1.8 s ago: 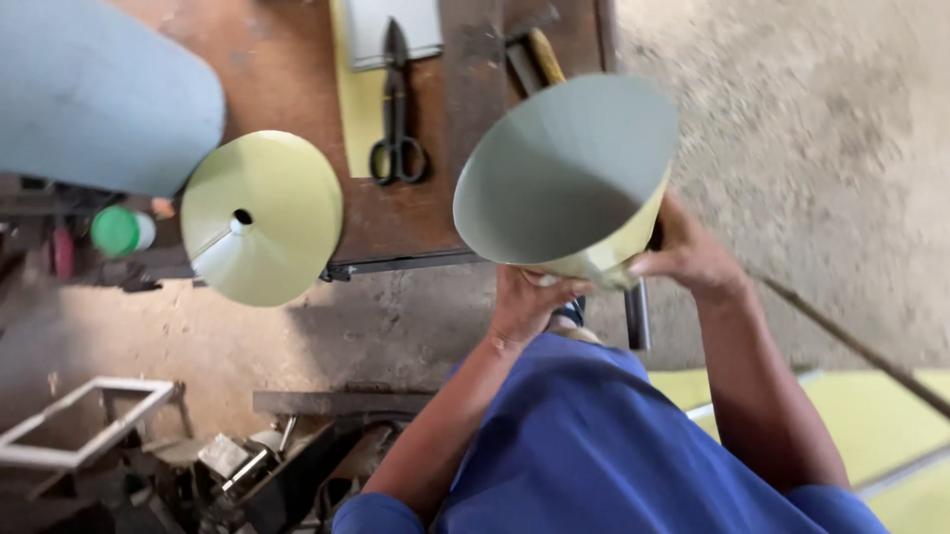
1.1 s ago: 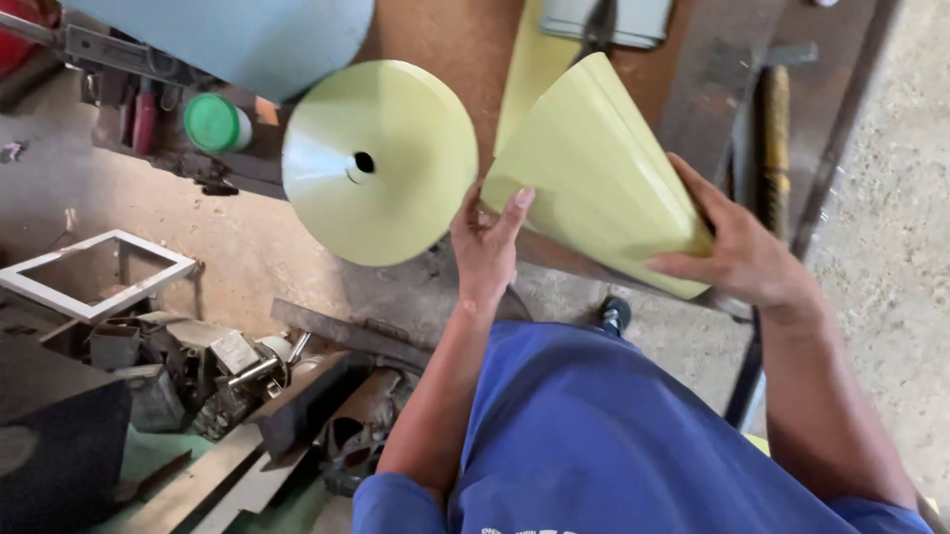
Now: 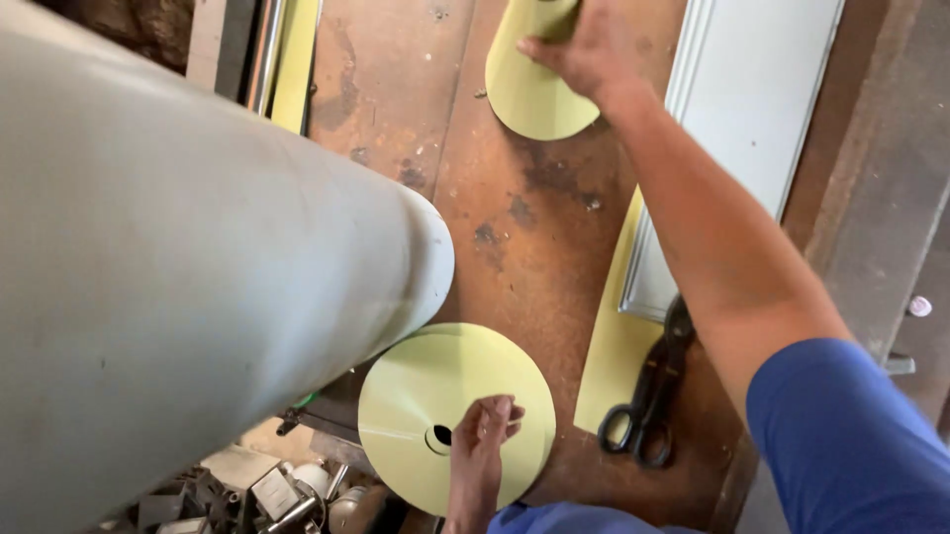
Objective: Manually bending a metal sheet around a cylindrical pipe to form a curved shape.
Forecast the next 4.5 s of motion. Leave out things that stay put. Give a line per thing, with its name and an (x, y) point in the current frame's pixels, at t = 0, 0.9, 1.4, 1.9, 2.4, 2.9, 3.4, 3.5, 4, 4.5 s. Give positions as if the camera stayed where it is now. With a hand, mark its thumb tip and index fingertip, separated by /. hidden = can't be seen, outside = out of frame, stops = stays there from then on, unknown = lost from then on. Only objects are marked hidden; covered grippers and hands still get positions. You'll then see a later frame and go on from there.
black tin snips: (658, 383) (661, 355) (638, 368) (599, 416) stops
yellow metal sheet with grey back: (742, 119) (742, 119) (742, 119) (742, 119) (742, 119) (725, 231) (715, 246) (723, 248) (720, 242) (682, 397)
grey metal sheets with folded edges: (675, 104) (675, 104) (675, 104) (675, 104) (675, 104) (659, 192) (649, 199) (656, 200) (658, 190) (591, 284)
left hand: (500, 402)/(514, 404) (634, 391)/(608, 371) (650, 314)/(629, 301) (705, 231)/(717, 222) (509, 161)/(497, 153) (664, 250)/(628, 230) (649, 244)/(628, 247) (683, 257)/(624, 245) (692, 235)/(658, 231) (608, 378)/(613, 357)
right hand: (524, 39)/(550, 12) (634, 408)/(683, 384) (624, 412)/(662, 396) (723, 463)/(791, 464) (728, 462)/(785, 460) (734, 466)/(793, 461) (732, 465)/(788, 462) (731, 464)/(787, 461) (727, 462)/(784, 457) (729, 479)/(787, 478)

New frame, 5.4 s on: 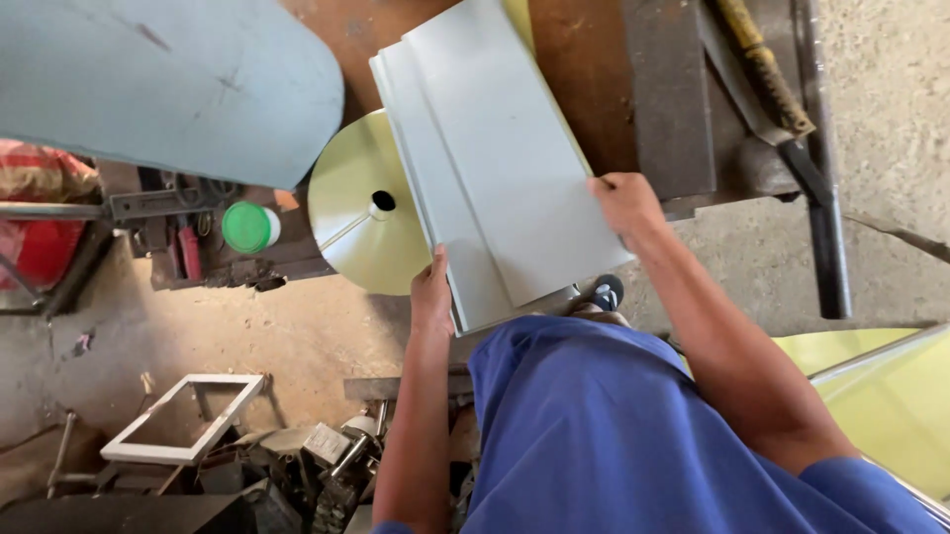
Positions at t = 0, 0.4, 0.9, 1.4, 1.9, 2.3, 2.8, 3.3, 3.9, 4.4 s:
yellow metal sheet with grey back: (508, 148) (540, 160) (583, 193) (601, 124) (926, 373) (880, 378) (870, 334) (877, 312) (850, 313) (850, 309)
grey metal sheets with folded edges: (438, 193) (439, 164) (428, 135) stops
long knife with black handle: (764, 126) (764, 126) (764, 126) (764, 126) (764, 126) (759, 94) (779, 82) stops
hammer with worn yellow handle: (760, 62) (760, 62) (760, 62) (760, 62) (760, 62) (735, 69) (785, 73) stops
left hand: (439, 247)/(452, 255) (403, 236)/(375, 231) (485, 140)/(529, 135) (532, 161)/(550, 159) (875, 221)/(847, 201) (810, 174)/(783, 151) (831, 224)/(797, 253) (832, 219)/(802, 244) (823, 211)/(812, 244) (824, 212)/(812, 242)
right hand: (588, 183)/(591, 201) (603, 202)/(591, 223) (597, 255)/(560, 273) (720, 272)/(687, 263) outside outside/(943, 419) (914, 359)/(911, 392) (919, 283)/(940, 314) (899, 260)/(874, 297) (897, 258)/(867, 289)

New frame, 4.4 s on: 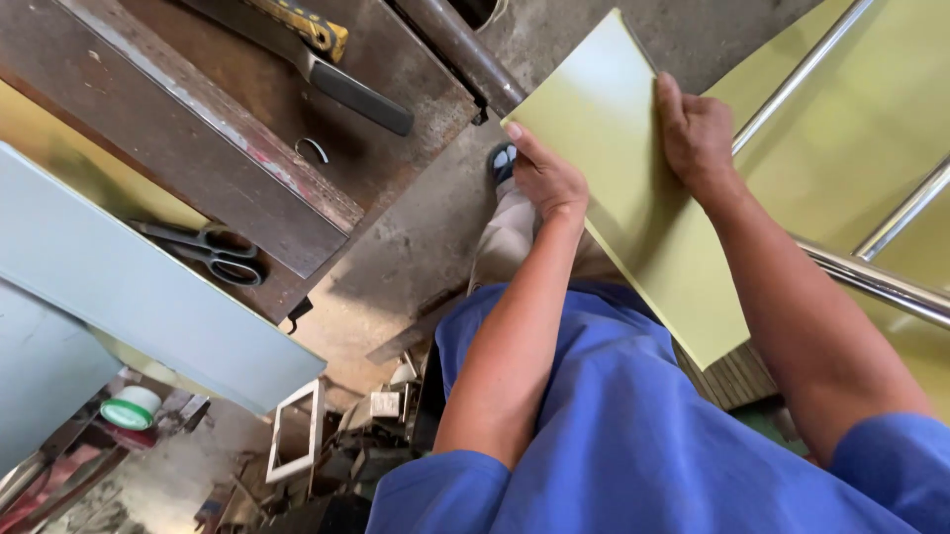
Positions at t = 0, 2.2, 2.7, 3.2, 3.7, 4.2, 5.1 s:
yellow metal sheet with grey back: (631, 185) (446, 186) (622, 252) (695, 193) (836, 143) (814, 28) outside
long tapered steel pipe: hidden hidden outside outside outside outside (575, 54)
left hand: (517, 122)/(556, 127) (458, 238)/(452, 213) (653, 308)/(622, 298) (743, 235)/(715, 234) (912, 175)/(883, 179) (908, 22)/(877, 33) (693, 8)/outside

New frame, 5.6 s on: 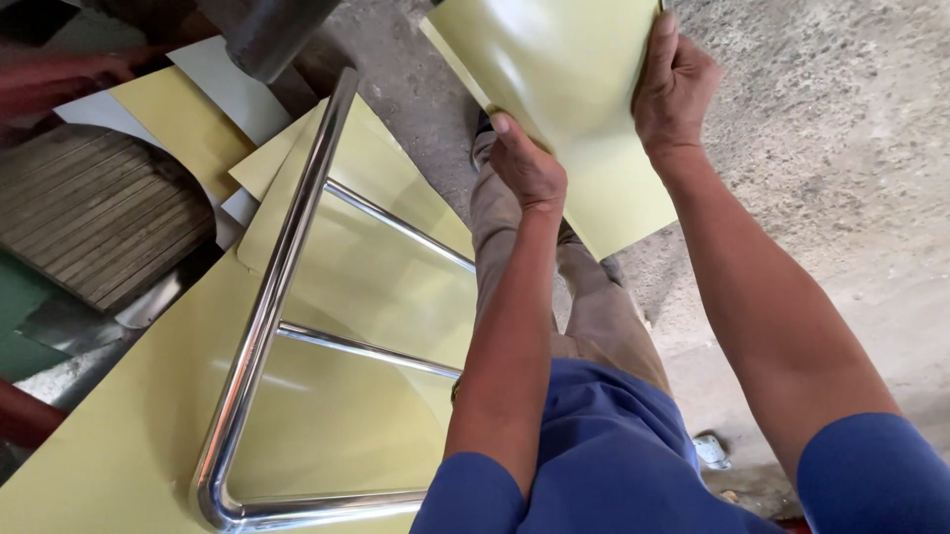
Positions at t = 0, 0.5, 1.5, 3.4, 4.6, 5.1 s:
yellow metal sheet with grey back: (576, 96) (558, 84) (551, 70) (822, 154) (609, 143) (574, 130)
long tapered steel pipe: outside outside outside (560, 157) (617, 265) (617, 265)
left hand: (497, 115)/(537, 107) (514, 121)/(541, 113) (466, 32)/(510, 32) (570, 89)/(562, 90) (554, 192)/(578, 180) (567, 198)/(585, 196)
right hand: (657, 21)/(652, 74) (603, 19)/(595, 26) (583, 2)/(574, 39) outside/(945, 56) (674, 138)/(674, 163) (618, 103)/(606, 102)

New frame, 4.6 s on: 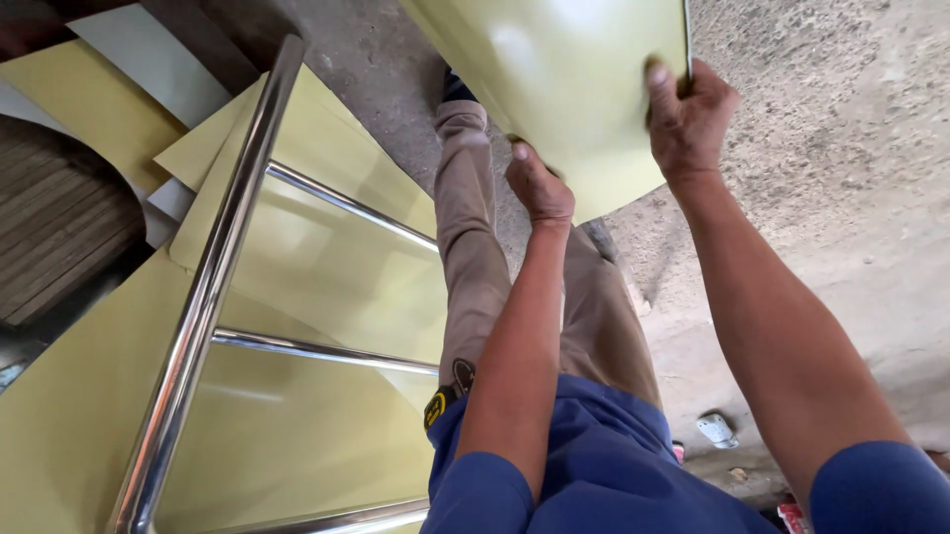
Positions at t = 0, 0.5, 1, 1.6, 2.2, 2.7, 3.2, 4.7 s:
yellow metal sheet with grey back: (579, 82) (538, 73) outside outside outside (494, 6) outside outside
left hand: (516, 147)/(548, 135) (533, 154)/(558, 155) (483, 55)/(493, 75) (492, 66)/(511, 55) outside/(480, 14) outside outside/(492, 25) outside
right hand: (658, 63)/(661, 102) (589, 32)/(576, 38) (667, 71)/(668, 104) outside/(578, 36) outside/(661, 50) (534, 53)/(534, 6) outside/(638, 55) outside/(541, 2)

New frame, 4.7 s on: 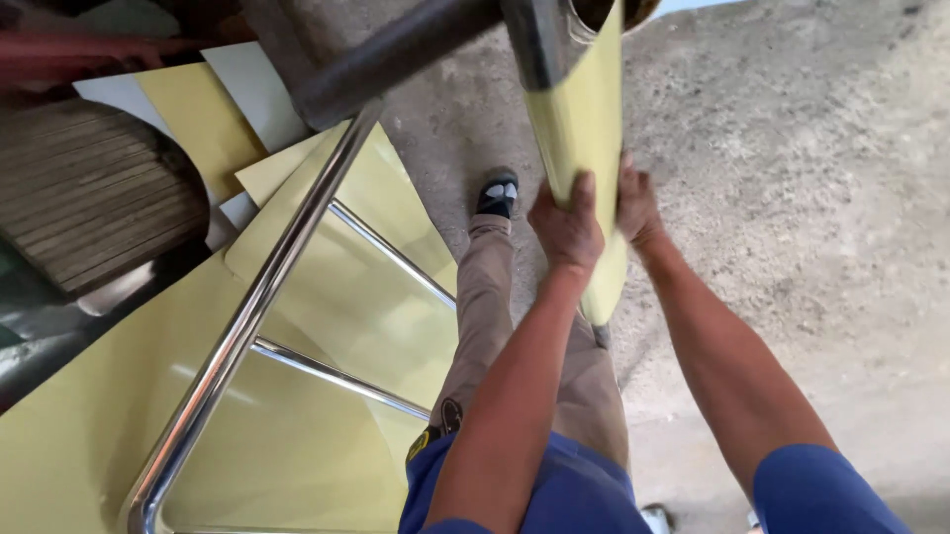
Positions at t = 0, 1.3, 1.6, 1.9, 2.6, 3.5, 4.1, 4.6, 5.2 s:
yellow metal sheet with grey back: (583, 148) (604, 181) (603, 149) (579, 165) (598, 149) (604, 189) (598, 158) (579, 133) (588, 152)
left hand: (586, 172)/(574, 171) (558, 186)/(571, 176) (567, 173)/(577, 185) (572, 185)/(581, 171) (553, 172)/(568, 174) (562, 197)/(570, 196) (547, 167)/(555, 156) (544, 160)/(559, 169) (526, 160)/(558, 154)
right hand: (602, 175)/(596, 166) (632, 211)/(629, 226) (642, 183)/(633, 218) (615, 165)/(595, 187) (642, 179)/(622, 218) (651, 195)/(631, 233) (649, 132)/(631, 173) (612, 104)/(587, 145) (637, 132)/(613, 179)

